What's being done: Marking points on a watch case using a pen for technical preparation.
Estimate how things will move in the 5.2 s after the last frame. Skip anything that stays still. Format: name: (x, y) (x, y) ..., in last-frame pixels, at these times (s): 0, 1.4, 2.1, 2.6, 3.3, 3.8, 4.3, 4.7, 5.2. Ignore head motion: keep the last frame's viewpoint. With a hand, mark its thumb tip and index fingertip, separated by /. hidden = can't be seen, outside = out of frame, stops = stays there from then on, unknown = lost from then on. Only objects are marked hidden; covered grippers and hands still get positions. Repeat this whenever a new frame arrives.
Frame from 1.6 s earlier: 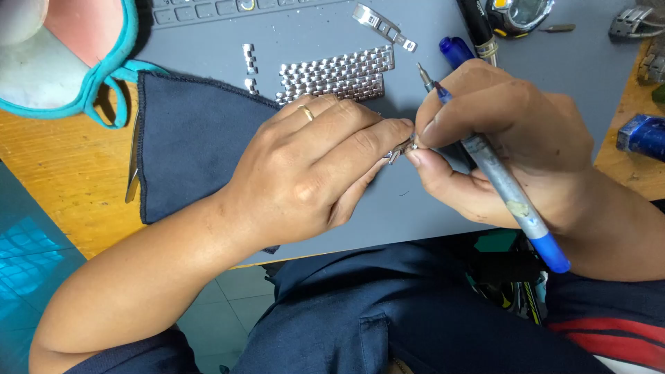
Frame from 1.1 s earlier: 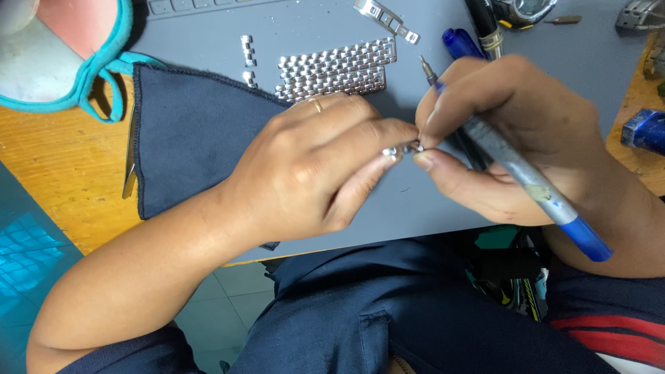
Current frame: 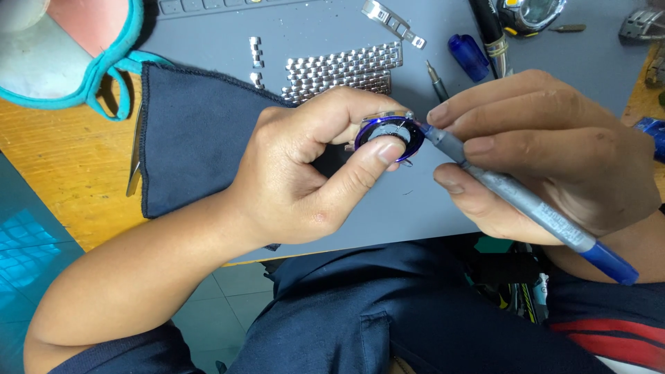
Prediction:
steel watch case with dark dial: (389, 136) (387, 138) (386, 137) (386, 138) (396, 159) (392, 158) (392, 159) (395, 163) (399, 176)
blue and silver marker pen: (526, 203) (520, 202) (519, 203) (522, 205) (549, 200) (535, 221) (536, 221) (544, 225) (556, 244)
left hand: (394, 147)/(404, 123) (394, 146)/(403, 122) (392, 143)/(402, 122) (392, 145)/(403, 124) (389, 163)/(413, 156) (385, 159)/(411, 152) (386, 157)/(413, 152) (389, 161)/(417, 159) (397, 174)/(426, 169)
right hand: (440, 189)/(468, 165) (443, 187)/(461, 159) (444, 188)/(467, 155) (442, 187)/(460, 158) (467, 201)/(511, 156) (454, 219)/(479, 180) (456, 212)/(467, 175) (462, 214)/(469, 179) (440, 204)/(486, 180)

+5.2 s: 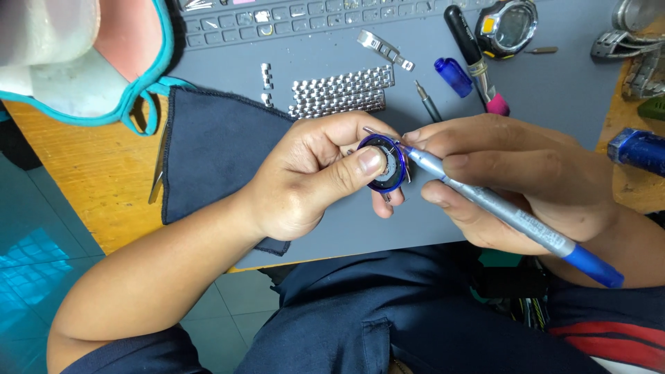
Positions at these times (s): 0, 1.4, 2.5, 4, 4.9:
steel watch case with dark dial: (381, 162) (390, 183) (386, 171) (388, 168) (386, 164)
blue and silver marker pen: (511, 214) (488, 194) (540, 242) stops
left hand: (378, 159)/(403, 157) (386, 165)/(410, 91) (372, 164)/(397, 152) (366, 164)/(395, 147) (367, 161)/(392, 143)
right hand: (420, 191)/(450, 164) (412, 187)/(442, 166) (466, 233)/(483, 207) (450, 226)/(462, 203) (449, 222)/(460, 204)

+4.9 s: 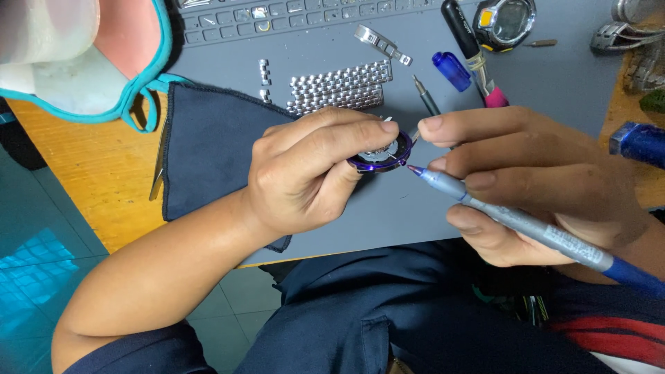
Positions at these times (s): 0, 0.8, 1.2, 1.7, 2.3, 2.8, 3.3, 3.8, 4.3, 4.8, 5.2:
steel watch case with dark dial: (380, 153) (379, 142) (380, 137) (382, 159) (372, 165) (375, 153) (383, 151) (382, 149) stops
blue and silver marker pen: (538, 231) (563, 201) (553, 175) (527, 201) (526, 212) (529, 203) (531, 228) (519, 218) (518, 220) (515, 219) (510, 217)
left hand: (361, 150)/(386, 129) (381, 153)/(385, 126) (381, 152)/(387, 119) (379, 171)/(382, 174) (361, 165)/(368, 177) (374, 163)/(374, 133) (369, 145)/(378, 127) (361, 134)/(379, 125) stops
right hand: (447, 213)/(458, 193) (482, 166)/(530, 174) (491, 153)/(478, 160) (476, 209)/(578, 85) (491, 234)/(502, 128) (455, 178)/(524, 115) (471, 237)/(513, 139) (451, 212)/(512, 162) (448, 211)/(509, 174) (487, 230)/(509, 123) (450, 221)/(504, 194)

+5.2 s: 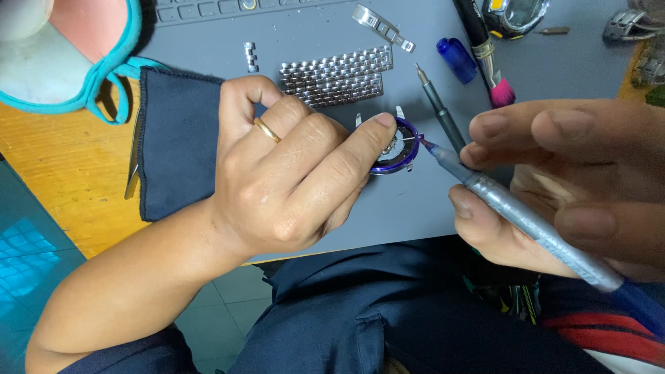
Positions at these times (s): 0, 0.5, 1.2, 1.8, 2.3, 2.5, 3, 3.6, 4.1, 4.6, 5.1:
steel watch case with dark dial: (390, 145) (390, 143) (387, 144) (381, 142) (376, 141) (377, 141) (377, 142) (376, 141) (373, 138) (368, 134) (366, 135)
blue and silver marker pen: (544, 233) (544, 229) (536, 227) (532, 223) (531, 222) (528, 220) (526, 219) (523, 218) (522, 216) (521, 216) (516, 213)
left hand: (370, 129)/(388, 116) (373, 140)/(387, 117) (375, 151)/(385, 118) (377, 142)/(379, 123) (375, 143)/(379, 134) (376, 142)/(380, 132) (376, 146)/(378, 131) (373, 144)/(375, 129) (373, 143)/(376, 132) (368, 148)/(364, 145) (367, 151)/(366, 145)
right hand: (464, 226)/(554, 216) (496, 231)/(536, 137) (460, 213)/(541, 207) (462, 216)/(550, 203) (462, 211)/(535, 205) (455, 207)/(533, 218) (460, 210)/(525, 209) (475, 229)/(530, 181) (460, 215)/(535, 203) (452, 202)/(531, 208) (456, 201)/(511, 205)

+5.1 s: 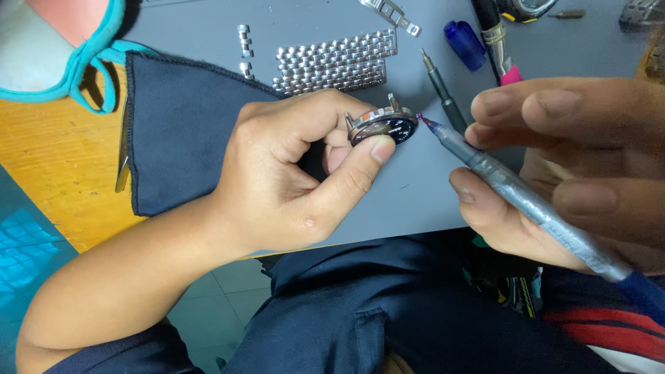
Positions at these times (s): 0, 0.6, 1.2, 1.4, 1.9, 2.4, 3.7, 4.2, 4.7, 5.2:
left hand: (384, 143)/(383, 137) (380, 140)/(380, 134) (384, 143)/(378, 136) (379, 141)/(378, 137) (378, 142)/(358, 160) (371, 139)/(380, 162) (371, 127)/(372, 158) stops
right hand: (474, 197)/(545, 205) (475, 203)/(541, 206) (486, 222)/(535, 183) (472, 208)/(539, 202) (479, 200)/(533, 202) (475, 223)/(561, 189) (491, 219)/(554, 169) (478, 205)/(566, 195) (499, 218)/(564, 163) (487, 214)/(586, 218)

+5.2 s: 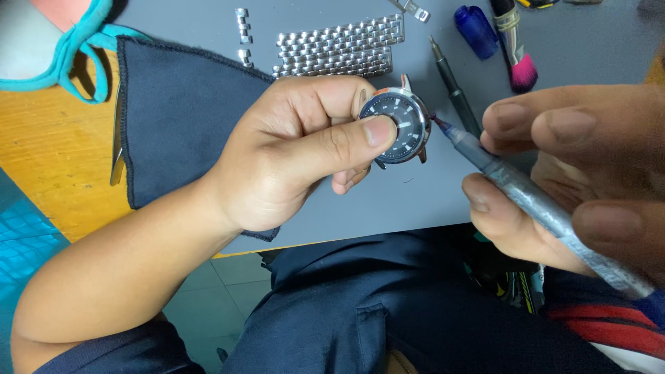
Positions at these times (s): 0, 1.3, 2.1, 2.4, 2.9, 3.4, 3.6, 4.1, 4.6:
steel watch case with dark dial: (395, 126) (373, 132) (354, 144) (376, 173) (412, 145) (405, 141) (388, 143) (386, 174) (387, 172)
blue and silver marker pen: (551, 218) (569, 214) (553, 216) (519, 208) (540, 190) (556, 181) (611, 167) (560, 275) (555, 271)
left hand: (380, 130)/(383, 158) (346, 123)/(367, 146) (333, 128)/(342, 171) (363, 148)/(369, 195) (360, 132)/(376, 173) (399, 150)/(395, 130) (385, 159)/(380, 144) (389, 177)/(380, 163) (389, 174)/(383, 162)
right hand: (496, 214)/(604, 225) (534, 200)/(554, 137) (532, 218)/(546, 158) (430, 161)/(445, 160) (439, 145)/(464, 134) (440, 140)/(468, 100) (521, 146)/(587, 109) (481, 216)/(508, 237) (480, 230)/(525, 237)

